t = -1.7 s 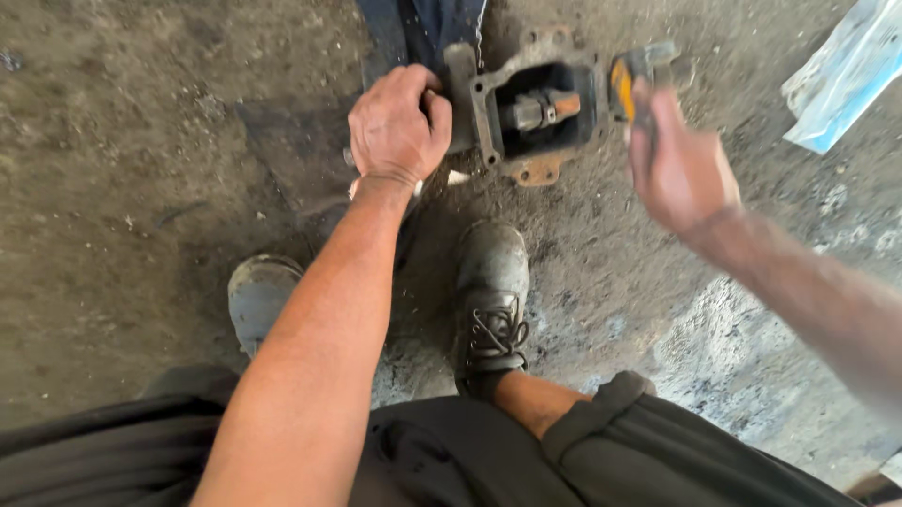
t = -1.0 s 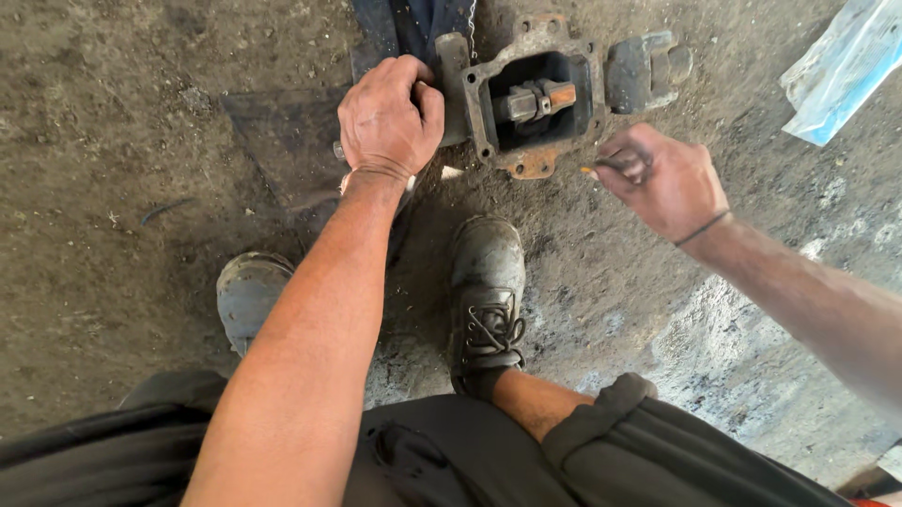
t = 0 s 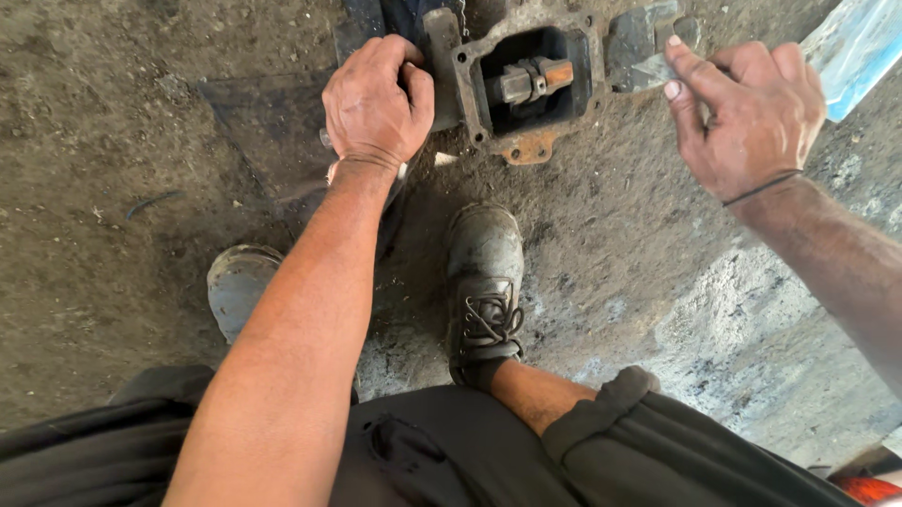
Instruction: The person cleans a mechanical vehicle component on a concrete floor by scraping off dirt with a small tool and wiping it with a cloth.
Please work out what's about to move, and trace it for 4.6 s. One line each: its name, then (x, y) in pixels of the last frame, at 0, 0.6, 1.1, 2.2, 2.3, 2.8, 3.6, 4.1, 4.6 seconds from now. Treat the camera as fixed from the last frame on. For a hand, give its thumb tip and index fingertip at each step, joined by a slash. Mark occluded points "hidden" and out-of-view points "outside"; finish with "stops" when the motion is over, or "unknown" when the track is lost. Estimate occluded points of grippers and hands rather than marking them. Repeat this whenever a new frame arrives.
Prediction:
knife with black and yellow handle: (698, 99) (700, 92) (695, 78) (707, 29) (715, 87) (710, 113) (699, 110) (690, 127) (684, 112)
right hand: (674, 90)/(680, 67) (684, 84)/(672, 67) (672, 69)/(665, 59) (690, 45)/(676, 26) (690, 67)/(682, 44) (679, 113)/(674, 96) (669, 105)/(666, 95) (671, 115)/(662, 104) (666, 115)/(663, 102)

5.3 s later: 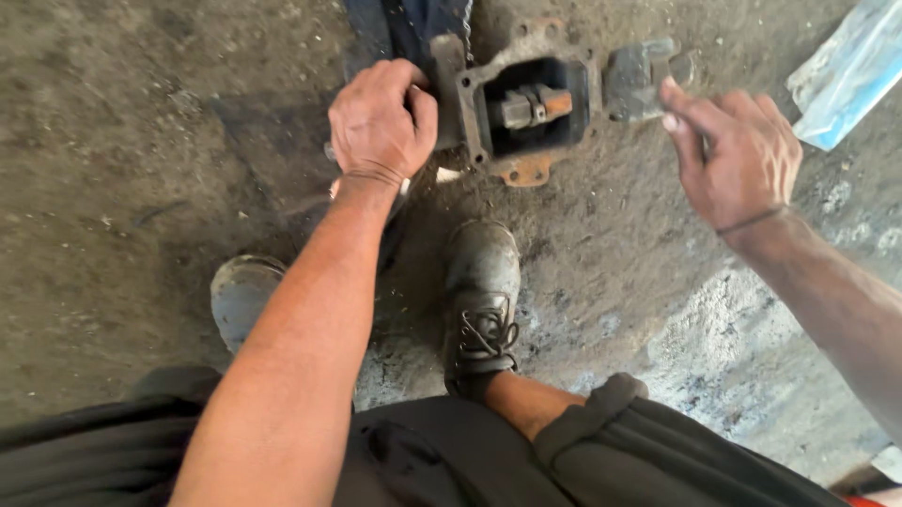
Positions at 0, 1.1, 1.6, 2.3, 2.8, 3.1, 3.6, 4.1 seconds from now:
knife with black and yellow handle: (693, 128) (697, 138) (692, 151) (689, 135) (683, 130) (691, 125) (680, 209) (691, 111)
right hand: (671, 120)/(663, 104) (684, 129)/(675, 112) (673, 134)/(668, 128) (672, 127)/(665, 118) (678, 122)/(683, 134) (677, 117)/(693, 134) (657, 201)/(662, 195) (665, 113)/(676, 111)

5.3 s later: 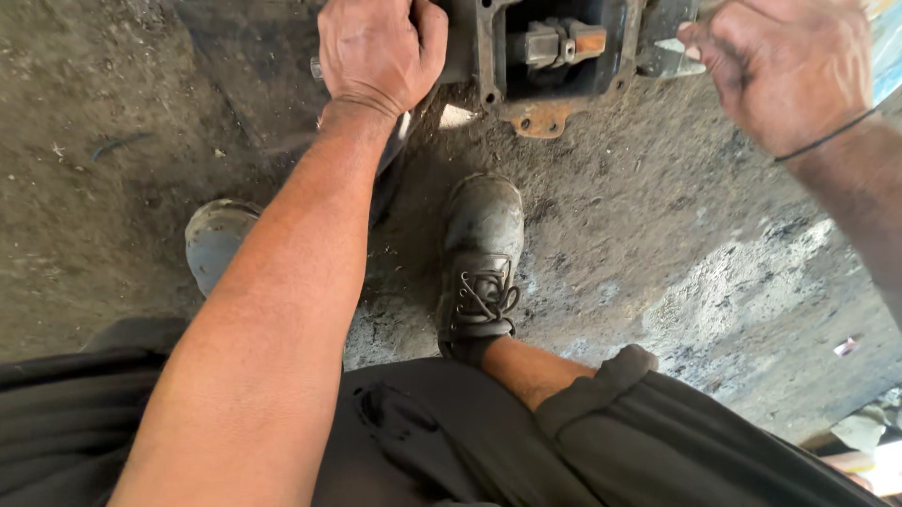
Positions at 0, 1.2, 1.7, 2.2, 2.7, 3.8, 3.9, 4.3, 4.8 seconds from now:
knife with black and yellow handle: (726, 52) (734, 44) (716, 64) (721, 57) outside (742, 25) (725, 38) (710, 58) (690, 70)
right hand: (711, 64)/(739, 72) (695, 55)/(726, 74) (687, 66)/(717, 87) (713, 48)/(718, 70) (739, 22)/(752, 44) (694, 30)/(701, 12) (700, 39)/(692, 12) (694, 64)/(687, 18) (663, 88)/(663, 39)

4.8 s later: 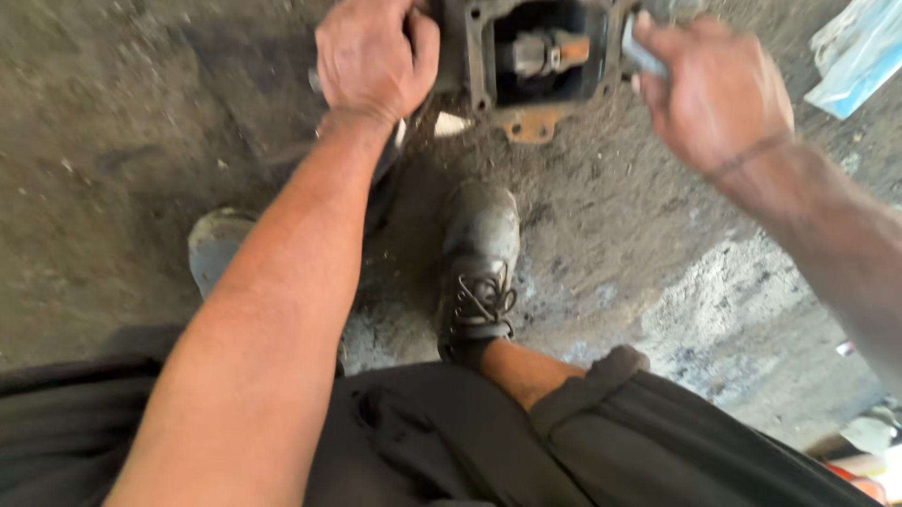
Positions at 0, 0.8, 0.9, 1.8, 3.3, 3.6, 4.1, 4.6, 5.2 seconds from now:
rusty metal gear housing with shaft: (540, 54) (540, 55) (532, 59) (540, 47) (470, 65) (467, 72) (468, 69) (498, 85) (489, 93)
knife with black and yellow handle: (669, 73) (643, 197) (650, 210) (687, 265) (606, 180) (565, 125) (503, 157) (502, 171) (470, 173)
left hand: (419, 22)/(416, 23) (434, 15)/(422, 15) (442, 38)/(426, 14) (445, 165)/(430, 155) (406, 185)/(360, 150) (408, 184)/(362, 153) (390, 219)/(350, 148) (542, 64)/outside (537, 104)/(553, 68)
right hand: (645, 90)/(642, 45) (622, 208)/(643, 170) (630, 221)/(650, 186) (665, 275)/(691, 243) (593, 194)/(600, 146) (550, 147)/(546, 120) (508, 163)/(502, 142) (495, 184)/(497, 160) (464, 178)/(464, 160)

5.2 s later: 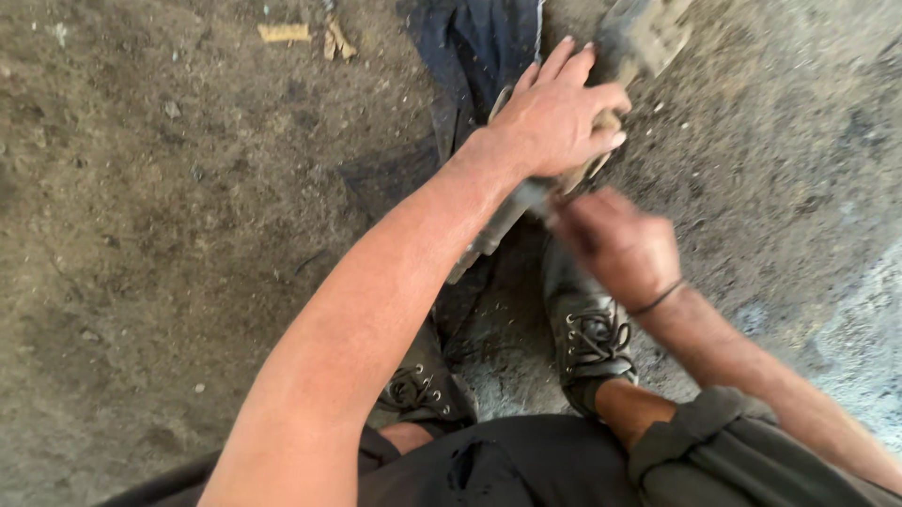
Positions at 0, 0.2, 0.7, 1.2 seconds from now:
rusty metal gear housing with shaft: (567, 144) (557, 140) (556, 140) (525, 115)
knife with black and yellow handle: (560, 217) (558, 218) (595, 238) (715, 244)
left hand: (614, 140)/(623, 105) (604, 145)/(605, 115) (694, 70)/(670, 28) (532, 3)/outside
right hand: (555, 223)/(552, 207) (563, 221)/(558, 207) (593, 250)/(593, 227) (700, 255)/(716, 225)

